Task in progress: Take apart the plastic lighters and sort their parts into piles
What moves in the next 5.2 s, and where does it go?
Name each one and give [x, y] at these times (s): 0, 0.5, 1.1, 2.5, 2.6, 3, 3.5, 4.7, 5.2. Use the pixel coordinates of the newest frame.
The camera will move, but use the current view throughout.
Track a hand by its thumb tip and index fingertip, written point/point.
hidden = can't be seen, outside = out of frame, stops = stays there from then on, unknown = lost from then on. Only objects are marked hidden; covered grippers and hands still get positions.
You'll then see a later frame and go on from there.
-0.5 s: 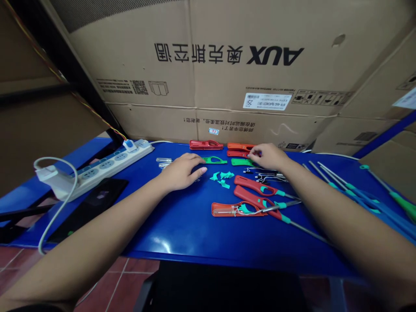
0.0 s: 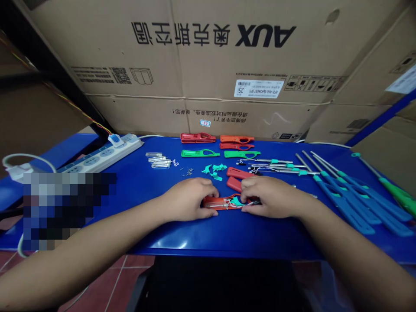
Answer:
teal lighter trigger: [237, 201] [234, 197] [236, 180] hidden hidden hidden hidden hidden hidden
clear gas tank: [215, 204] [212, 204] [214, 209] [207, 186] [209, 184] [199, 168] [184, 155] [188, 175] [186, 179]
left hand: [217, 216]/[218, 201] [214, 213]/[217, 203] [209, 220]/[210, 206] [204, 189]/[211, 188] [204, 187]/[210, 186] [195, 171]/[197, 173] [177, 159]/[180, 158] [182, 177]/[188, 177] [189, 184]/[196, 184]
right hand: [245, 209]/[246, 208] [241, 199]/[241, 203] [239, 182]/[239, 185] [221, 194]/[218, 191] [221, 189]/[217, 190] [210, 171]/[218, 179] [194, 161]/[202, 171] [197, 176]/[193, 180] [198, 183]/[198, 189]

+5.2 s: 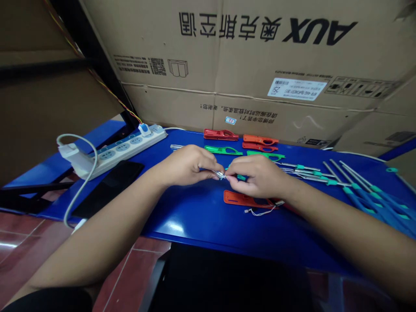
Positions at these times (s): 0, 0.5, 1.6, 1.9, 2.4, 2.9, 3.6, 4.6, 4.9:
orange lighter casing half, open side up: [244, 199] [244, 199] [244, 195] [230, 168] [227, 132] [226, 131] [228, 130] [233, 128] [233, 128]
clear gas tank: [216, 173] [186, 168] [183, 165] stops
metal nozzle tube with wires: [280, 204] hidden [269, 203] [264, 211] [269, 211] [282, 216] stops
orange lighter cover half: [260, 147] [260, 147] [260, 147] [260, 147] [260, 147] [260, 147] [257, 146] [263, 140] [265, 139]
left hand: [221, 179]/[227, 180] [185, 173]/[189, 168] [231, 202]/[238, 191] [217, 171]/[221, 163] [213, 135]/[213, 130] [214, 135]/[211, 132] [215, 133]/[213, 130] [244, 141]/[244, 137] [246, 139]/[244, 137]
right hand: [230, 179]/[228, 185] [202, 157]/[201, 160] [279, 205]/[281, 209] [272, 215]/[269, 215] [267, 216]/[261, 211] [266, 195]/[264, 194] [265, 153]/[262, 153] [273, 145]/[271, 147] [278, 143]/[275, 146]

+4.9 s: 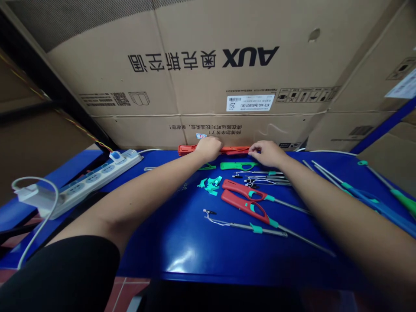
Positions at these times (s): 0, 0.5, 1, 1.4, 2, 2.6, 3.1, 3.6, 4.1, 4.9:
metal nozzle tube with wires: [257, 229] [257, 229] [257, 229] [257, 229] [257, 229] [257, 229] [257, 229] [251, 227] [241, 226] [267, 183]
green lighter casing half: [207, 166] [207, 166] [207, 166] [207, 166] [207, 166] [200, 164] [201, 160] [198, 160] stops
green lighter cover half: [238, 166] [238, 166] [238, 166] [238, 166] [238, 166] [232, 161] [231, 158] [235, 159] stops
left hand: [219, 153]/[218, 150] [219, 148]/[218, 147] [219, 147]/[219, 147] [221, 149]/[224, 149] [223, 152]/[223, 151] [195, 170]/[196, 167] [201, 165]/[200, 164] [203, 238]/[216, 219] [199, 229]/[209, 218] [200, 184]/[199, 183]
right hand: [250, 153]/[248, 155] [244, 153]/[243, 155] [241, 150]/[241, 152] [238, 155]/[242, 154] [241, 154]/[241, 151] [238, 165]/[238, 165] [232, 169]/[235, 171] [245, 232]/[247, 231] [226, 231]/[226, 227] [262, 194]/[257, 193]

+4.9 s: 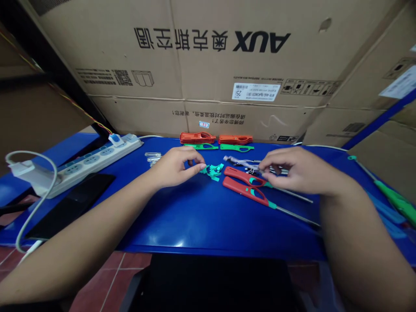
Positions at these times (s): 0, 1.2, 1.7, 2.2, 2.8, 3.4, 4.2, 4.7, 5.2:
red lighter body: [243, 177] [237, 190] [228, 189] [220, 185] [201, 169] [211, 174] [215, 181] [217, 185] [220, 182]
whole red lighter with long nozzle: [247, 192] [245, 208] stops
metal nozzle tube with wires: [281, 189] [265, 192] [260, 186] [246, 180] [229, 172] hidden hidden hidden hidden
left hand: [205, 167]/[203, 167] [227, 211]/[233, 187] [215, 168]/[218, 155] [215, 192]/[210, 189] [203, 178]/[202, 176] [212, 186]/[213, 172] [214, 190]/[217, 178] [216, 195]/[221, 181] [221, 190]/[220, 180]
right hand: [265, 176]/[260, 176] [264, 193]/[262, 190] [256, 188]/[253, 186] [226, 194]/[235, 187] [231, 180]/[240, 178] [233, 180]/[230, 179] [238, 193]/[237, 191] [237, 197]/[241, 199] [239, 185]/[235, 183]

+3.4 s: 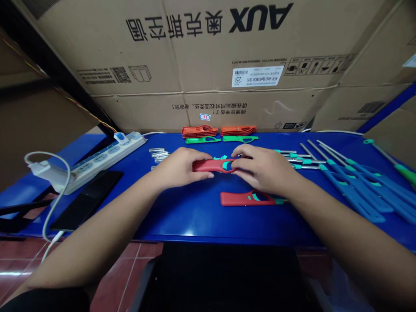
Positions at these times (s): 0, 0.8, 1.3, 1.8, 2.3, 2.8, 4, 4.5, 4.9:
red lighter body: [213, 166] [218, 172] [220, 176] [222, 173] [224, 171] [226, 176] [229, 179] [225, 180] [228, 182]
left hand: [215, 177]/[215, 163] [217, 181]/[219, 169] [220, 185]/[223, 172] [223, 180]/[223, 171] [224, 162]/[223, 169] [226, 186]/[223, 176] [220, 188]/[221, 180] [218, 192]/[221, 177] [223, 180]/[224, 155]
right hand: [235, 170]/[233, 169] [242, 183]/[241, 181] [241, 187]/[245, 189] [242, 175]/[238, 174] [235, 176]/[226, 166] [236, 182]/[237, 181] [235, 186]/[231, 174] [237, 175]/[230, 164] [239, 163]/[232, 166]

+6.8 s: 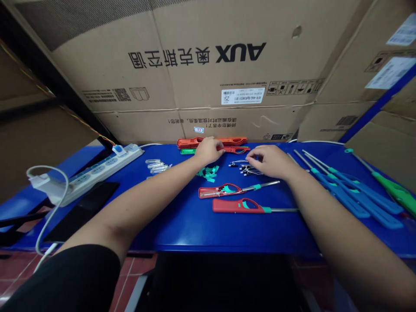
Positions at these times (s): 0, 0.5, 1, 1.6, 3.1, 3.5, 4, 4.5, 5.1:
metal nozzle tube with wires: [263, 185] [240, 191] [245, 187] [240, 183] hidden hidden hidden hidden hidden
clear gas tank: [210, 193] [211, 194] [211, 193] [213, 194] [212, 198] [209, 197] [201, 191] [208, 195] [208, 191]
left hand: [224, 151]/[222, 150] [205, 202]/[210, 190] [206, 200]/[212, 190] [206, 201]/[213, 194] [212, 194]/[214, 198] [214, 201]/[214, 200] [206, 192]/[201, 196] [214, 198]/[204, 197] [210, 194]/[207, 192]
right hand: [247, 160]/[246, 162] [241, 195]/[242, 194] [244, 194]/[246, 194] [239, 187]/[244, 185] [227, 197]/[226, 201] [227, 200]/[226, 204] [222, 200]/[221, 198] [222, 189]/[220, 191] [221, 189]/[219, 192]

